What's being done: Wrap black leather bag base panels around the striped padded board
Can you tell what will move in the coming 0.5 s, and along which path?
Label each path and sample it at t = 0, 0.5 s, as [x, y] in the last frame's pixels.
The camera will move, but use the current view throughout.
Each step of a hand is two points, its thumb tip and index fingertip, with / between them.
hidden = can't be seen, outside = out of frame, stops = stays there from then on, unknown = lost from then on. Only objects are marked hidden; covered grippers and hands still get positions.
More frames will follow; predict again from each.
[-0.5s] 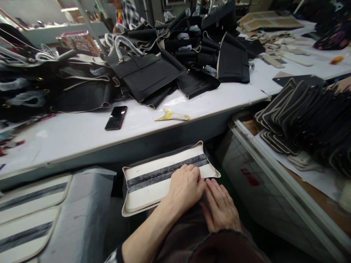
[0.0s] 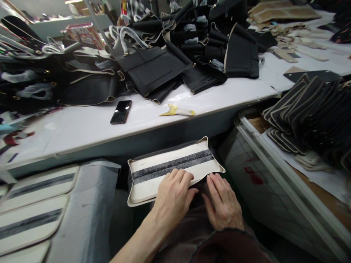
left hand: [193, 188]/[192, 184] [185, 181]/[183, 181]
right hand: [208, 194]/[209, 179] [196, 195]/[197, 180]

